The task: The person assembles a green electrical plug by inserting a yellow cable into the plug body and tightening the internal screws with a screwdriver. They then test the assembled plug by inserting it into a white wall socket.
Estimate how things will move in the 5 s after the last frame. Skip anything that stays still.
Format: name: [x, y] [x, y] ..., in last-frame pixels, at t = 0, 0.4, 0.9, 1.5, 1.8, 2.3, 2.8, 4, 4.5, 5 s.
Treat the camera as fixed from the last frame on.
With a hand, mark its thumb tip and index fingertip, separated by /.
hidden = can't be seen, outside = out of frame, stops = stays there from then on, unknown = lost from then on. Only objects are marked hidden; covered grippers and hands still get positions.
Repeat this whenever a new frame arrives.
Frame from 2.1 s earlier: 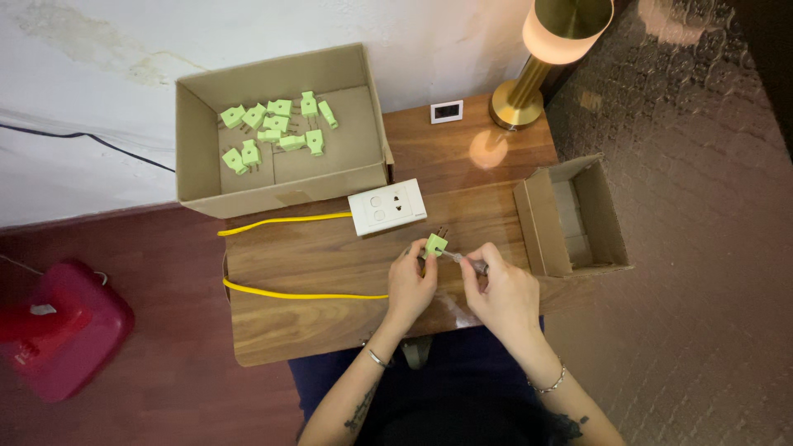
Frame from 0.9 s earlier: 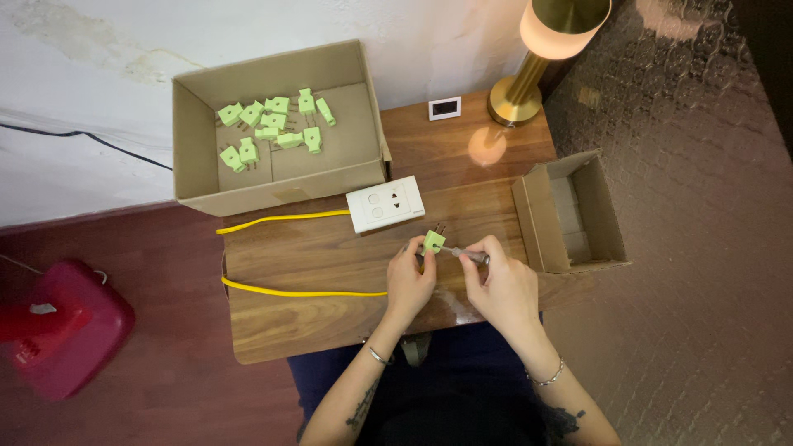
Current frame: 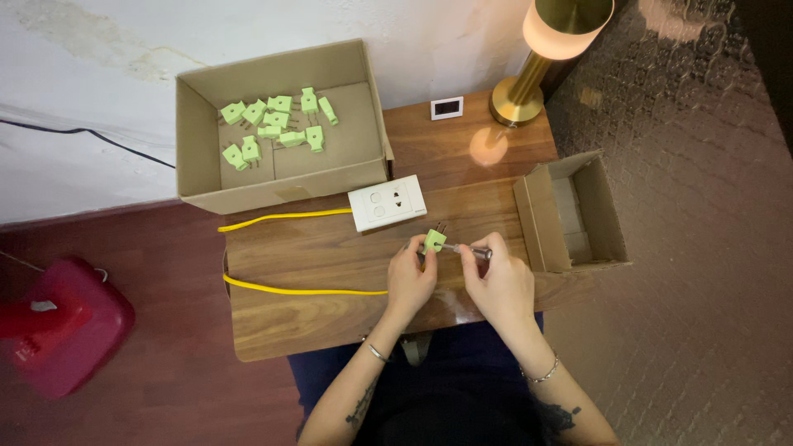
green electrical plug: [435, 240] [435, 241] [435, 242] [434, 242] [436, 243] [416, 225] [397, 191] stops
clear-handled screwdriver: [465, 249] [471, 254] [480, 220] stops
yellow cable: [306, 292] [306, 292] [306, 292] [306, 292] [305, 294] [304, 287] [302, 248] [303, 242] stops
left hand: [431, 252]/[431, 243] [432, 251]/[431, 242] [433, 254]/[431, 244] [433, 254]/[431, 244] [431, 256]/[432, 246] [410, 256]/[413, 239] [382, 234]/[365, 216] [389, 214]/[376, 193] stops
right hand: [463, 251]/[477, 254] [472, 256]/[476, 256] [482, 232]/[490, 230] [476, 234]/[485, 228] [454, 256]/[445, 243] [422, 228]/[410, 217] [389, 201]/[387, 187] [392, 203]/[396, 187] stops

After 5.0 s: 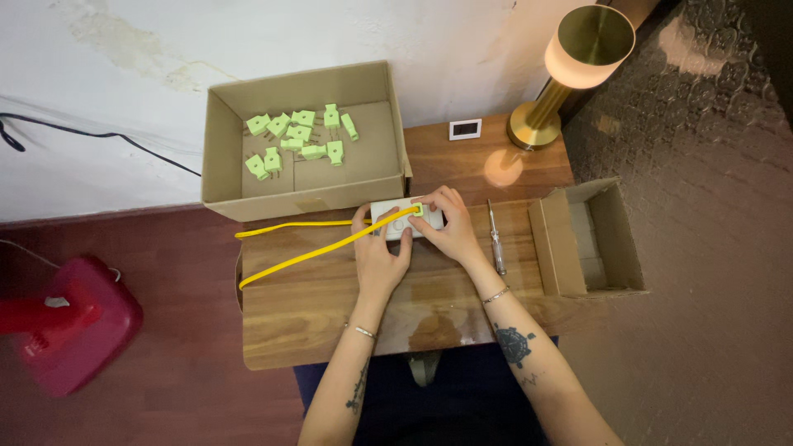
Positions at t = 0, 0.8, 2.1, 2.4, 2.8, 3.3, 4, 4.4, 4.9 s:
left hand: [409, 229]/[397, 209] [404, 225]/[396, 211] [396, 220]/[389, 208] [393, 221]/[389, 207] [403, 225]/[394, 206] [411, 228]/[398, 205] stops

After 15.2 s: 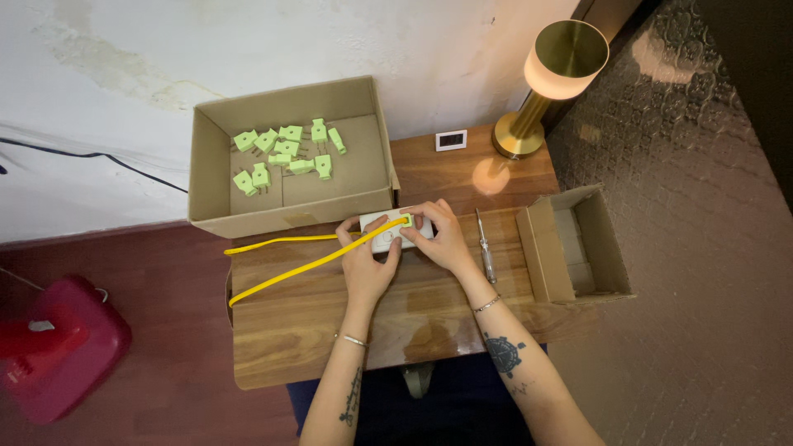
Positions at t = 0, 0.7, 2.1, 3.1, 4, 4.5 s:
left hand: [400, 239]/[386, 218] [400, 239]/[386, 218] [400, 239]/[386, 220] [400, 237]/[389, 221] [404, 238]/[391, 220] [381, 229]/[370, 214]

